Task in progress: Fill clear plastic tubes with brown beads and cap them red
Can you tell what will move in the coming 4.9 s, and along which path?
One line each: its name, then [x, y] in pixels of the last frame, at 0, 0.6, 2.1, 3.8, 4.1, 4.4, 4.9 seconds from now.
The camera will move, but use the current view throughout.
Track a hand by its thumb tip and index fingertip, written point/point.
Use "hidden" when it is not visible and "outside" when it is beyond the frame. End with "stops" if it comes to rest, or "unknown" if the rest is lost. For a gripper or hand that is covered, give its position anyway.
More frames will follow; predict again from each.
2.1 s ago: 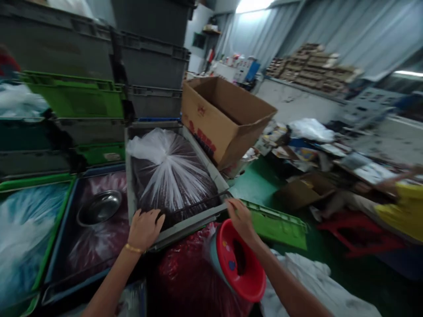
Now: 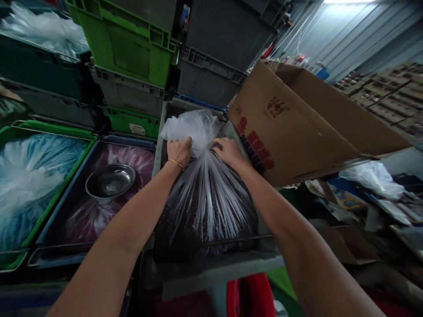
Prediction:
left hand: [190, 142]/[189, 144] [198, 151]/[194, 139] [189, 147]/[190, 149] stops

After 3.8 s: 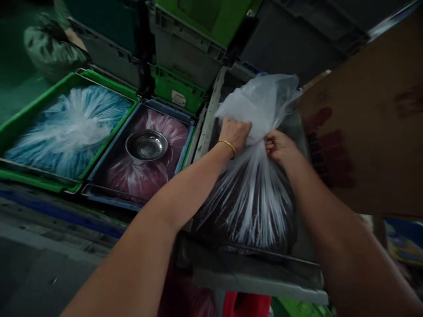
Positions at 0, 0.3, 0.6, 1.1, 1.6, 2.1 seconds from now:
clear plastic bag of brown beads: [252, 172] [251, 174] [248, 174] [244, 176] [245, 174] [245, 172]

